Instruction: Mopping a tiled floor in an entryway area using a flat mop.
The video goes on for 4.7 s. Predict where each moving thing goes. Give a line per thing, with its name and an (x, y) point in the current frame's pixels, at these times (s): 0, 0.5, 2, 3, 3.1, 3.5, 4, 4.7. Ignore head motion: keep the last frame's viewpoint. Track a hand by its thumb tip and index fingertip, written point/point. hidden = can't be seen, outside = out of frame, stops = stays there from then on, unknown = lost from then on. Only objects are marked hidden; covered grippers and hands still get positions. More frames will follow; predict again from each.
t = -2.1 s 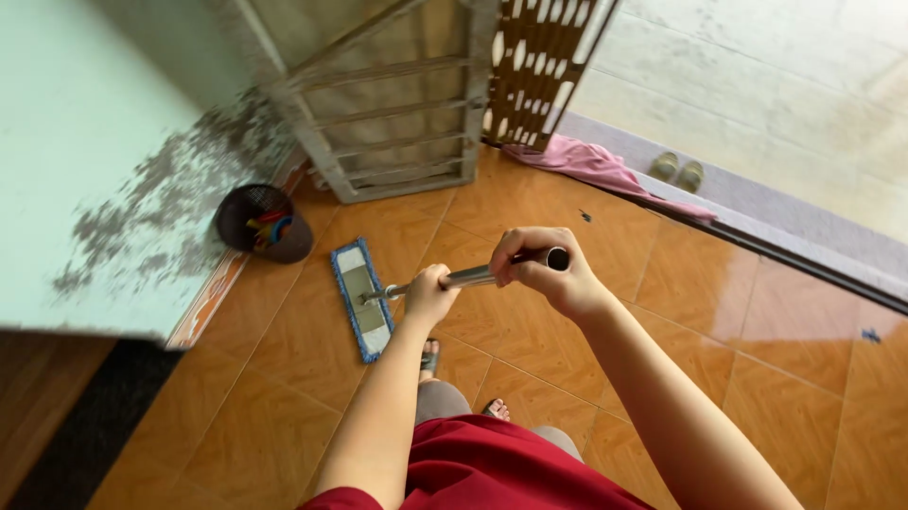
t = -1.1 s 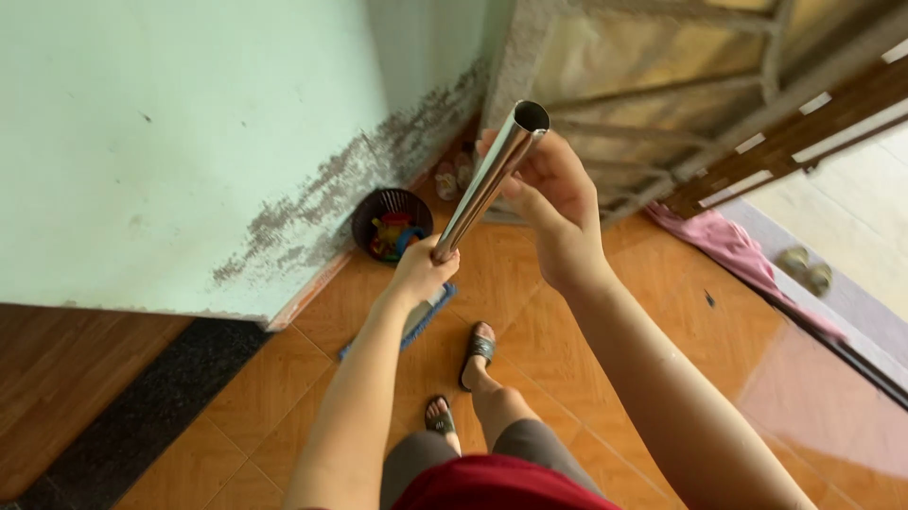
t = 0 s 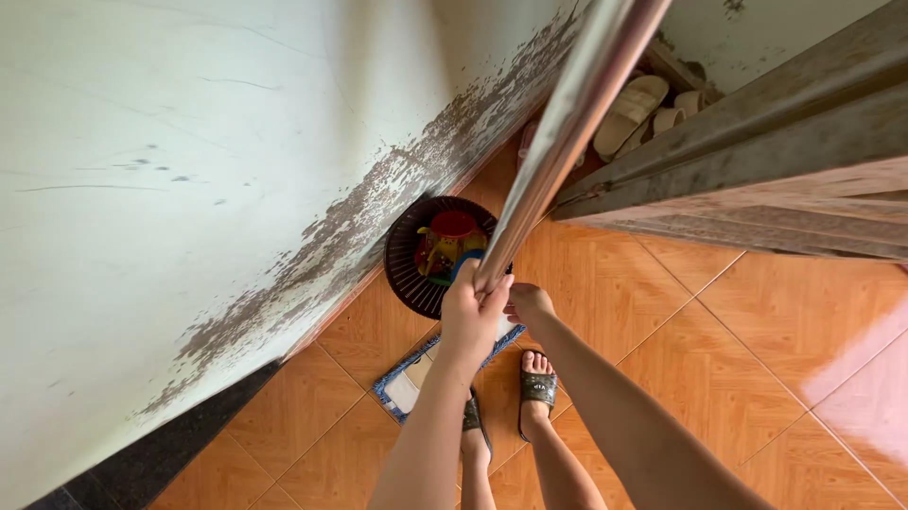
flat mop with metal handle: (494, 269) (470, 220) (462, 387) (608, 444) (610, 436) (532, 492) outside outside
dark plastic basket of toys: (443, 255) (456, 224) (542, 323) stops
left hand: (508, 277)/(494, 285) (488, 221)/(475, 226) (482, 360)/(476, 347) (577, 366)/(582, 354) (575, 355)/(581, 344) (543, 411)/(523, 410) (303, 509)/(297, 502) (438, 416)/(444, 403)
right hand: (506, 286)/(502, 289) (512, 262)/(509, 273) (478, 348)/(475, 298) outside outside outside outside outside

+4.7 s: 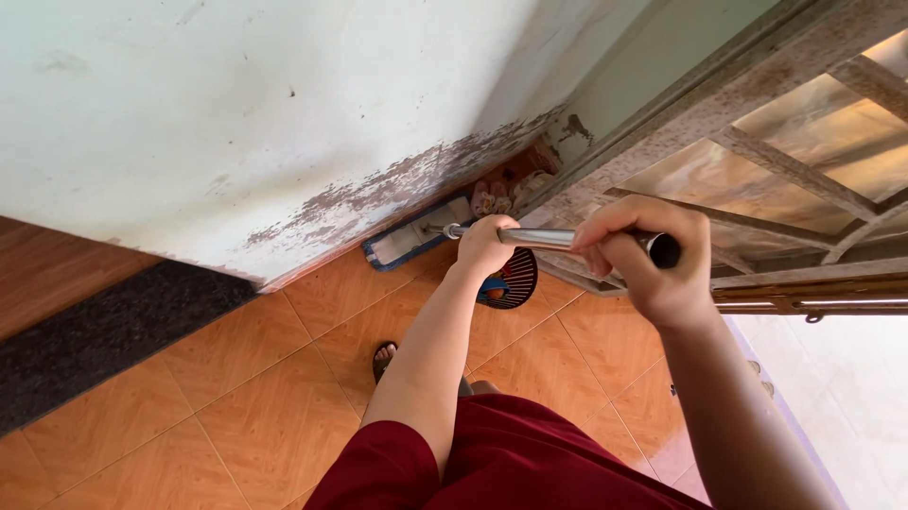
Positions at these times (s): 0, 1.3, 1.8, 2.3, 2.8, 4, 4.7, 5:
flat mop with metal handle: (508, 237) (465, 280) (630, 210) (664, 186) (687, 232) (731, 249) (791, 298) (805, 314)
left hand: (515, 234)/(520, 228) (462, 272)/(465, 271) (606, 222)/(594, 226) (620, 213)/(605, 210) (618, 271)/(613, 265) (666, 265)/(665, 263) (707, 322)/(720, 324) (719, 343)/(723, 340)
right hand: (615, 237)/(587, 242) (607, 244)/(591, 255) (822, 223)/(816, 215) (863, 184)/(856, 175) outside/(901, 245) outside outside outside

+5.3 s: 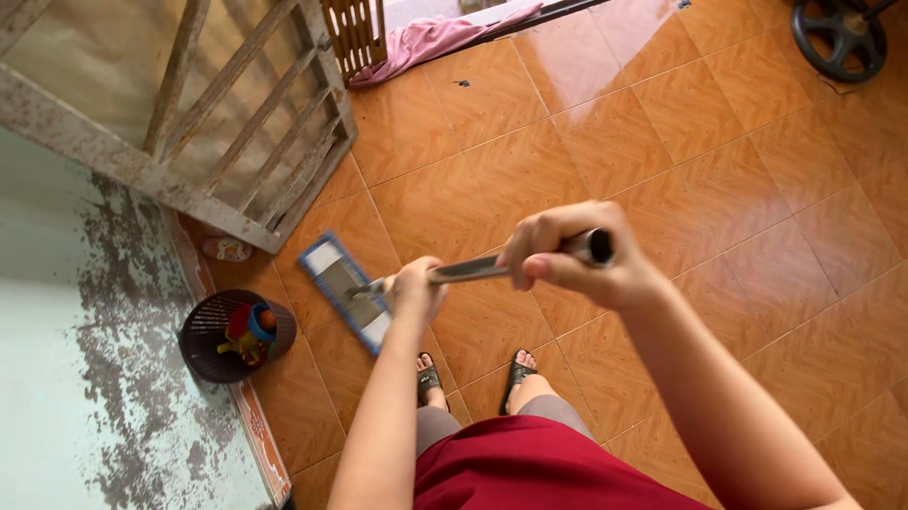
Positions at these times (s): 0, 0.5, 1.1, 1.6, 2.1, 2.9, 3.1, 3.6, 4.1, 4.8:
flat mop with metal handle: (437, 275) (523, 314) (756, 274) (594, 286) (370, 384) (708, 313) (745, 310) (635, 315) (368, 374) (617, 362)
left hand: (443, 278)/(443, 270) (490, 318)/(490, 282) (698, 283)/(697, 268) (578, 294)/(568, 283) (369, 361)/(362, 354) (684, 312)/(694, 285) (707, 305)/(706, 291) (621, 310)/(608, 308) (380, 360)/(377, 358) (592, 346)/(592, 335)
right hand: (529, 267)/(558, 276) (677, 330)/(683, 357) (898, 332)/outside (801, 263)/(794, 278) (422, 388)/(434, 402) (866, 345)/(860, 367) (891, 366)/(906, 381) (812, 338)/(808, 350) (409, 397)/(416, 399) (768, 405)/(766, 419)

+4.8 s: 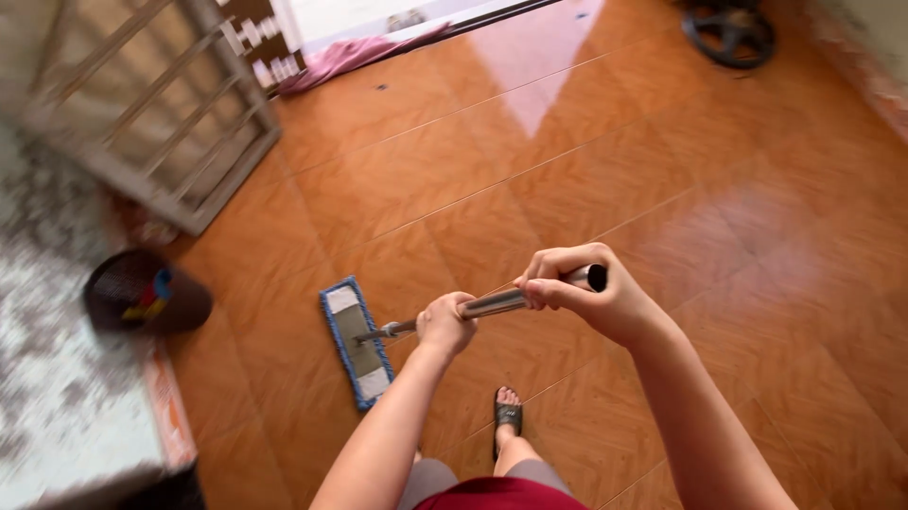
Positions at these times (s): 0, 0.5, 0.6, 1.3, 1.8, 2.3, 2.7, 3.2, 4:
flat mop with metal handle: (467, 309) (614, 262) (606, 258) (344, 318) (277, 379) (504, 270) (601, 214) (593, 105) (577, 17)
left hand: (475, 312)/(475, 303) (606, 271)/(591, 266) (602, 267)/(582, 265) (373, 320)/(367, 316) (316, 378)/(279, 358) (516, 285)/(502, 249) (590, 235)/(578, 223) (581, 132)/(573, 131) (561, 73)/(556, 75)
right hand: (531, 288)/(539, 303) (676, 280)/(690, 285) (662, 275)/(676, 278) (354, 297)/(381, 295) (279, 366)/(298, 383) (580, 226)/(590, 254) (680, 242)/(669, 240) (634, 121)/(642, 116) outside

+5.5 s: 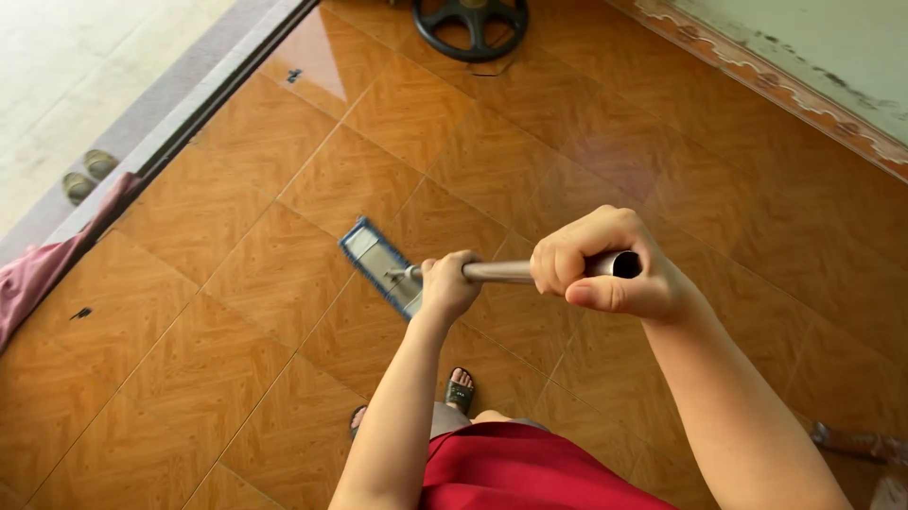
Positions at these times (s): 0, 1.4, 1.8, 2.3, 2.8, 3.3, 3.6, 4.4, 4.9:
flat mop with metal handle: (471, 271) (544, 112) (477, 126) (314, 285) (443, 126) (478, 83) (382, 144) (220, 305) (212, 150)
left hand: (478, 272)/(481, 265) (552, 139)/(549, 131) (502, 157)/(490, 162) (342, 291)/(337, 287) (458, 153)/(463, 144) (488, 117)/(486, 109) (413, 157)/(405, 161) (261, 308)/(260, 303) (263, 163)/(258, 152)
right hand: (575, 299)/(596, 295) (581, 112)/(595, 116) (565, 24)/(578, 51) (332, 244)/(343, 257) (511, 6)/(521, 31) (529, 58)/(537, 54) (429, 52)/(447, 50) (188, 249)/(205, 251) (191, 120)/(205, 131)

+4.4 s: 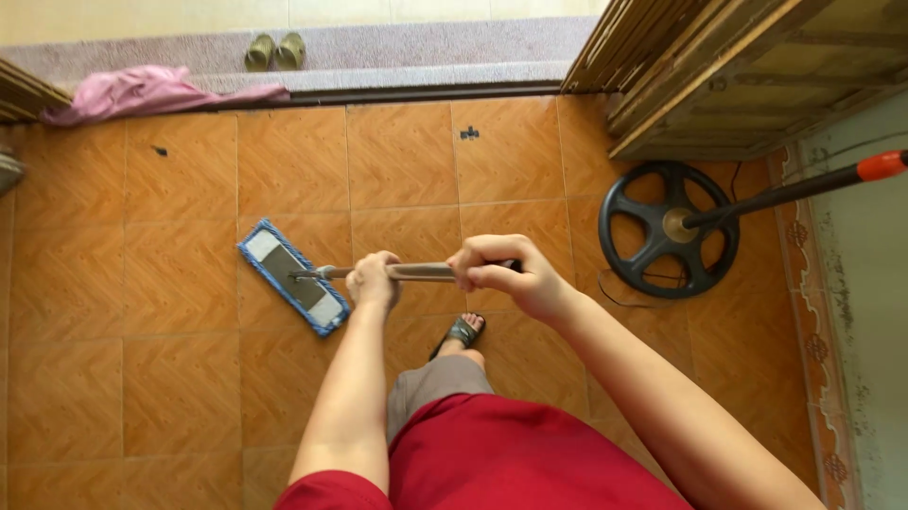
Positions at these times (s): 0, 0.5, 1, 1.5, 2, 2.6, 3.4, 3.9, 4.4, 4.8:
flat mop with metal handle: (396, 271) (533, 168) (748, 233) (773, 214) (728, 167) (862, 318) outside outside outside outside
black pedestal fan with orange blades: (759, 203) (759, 203) (759, 203) (759, 203) (759, 203) (759, 203) (759, 203) (759, 203) (759, 203) (884, 148)
left hand: (394, 268)/(397, 264) (523, 182)/(531, 171) (695, 258)/(703, 248) (697, 236)/(709, 234) (677, 202)/(699, 168) (773, 332)/(787, 330) (878, 469)/(895, 476) (878, 345)/outside outside outside
right hand: (474, 278)/(477, 286) (613, 212)/(605, 224) (907, 282)/(877, 296) outside (789, 191)/(775, 205) outside outside outside outside outside

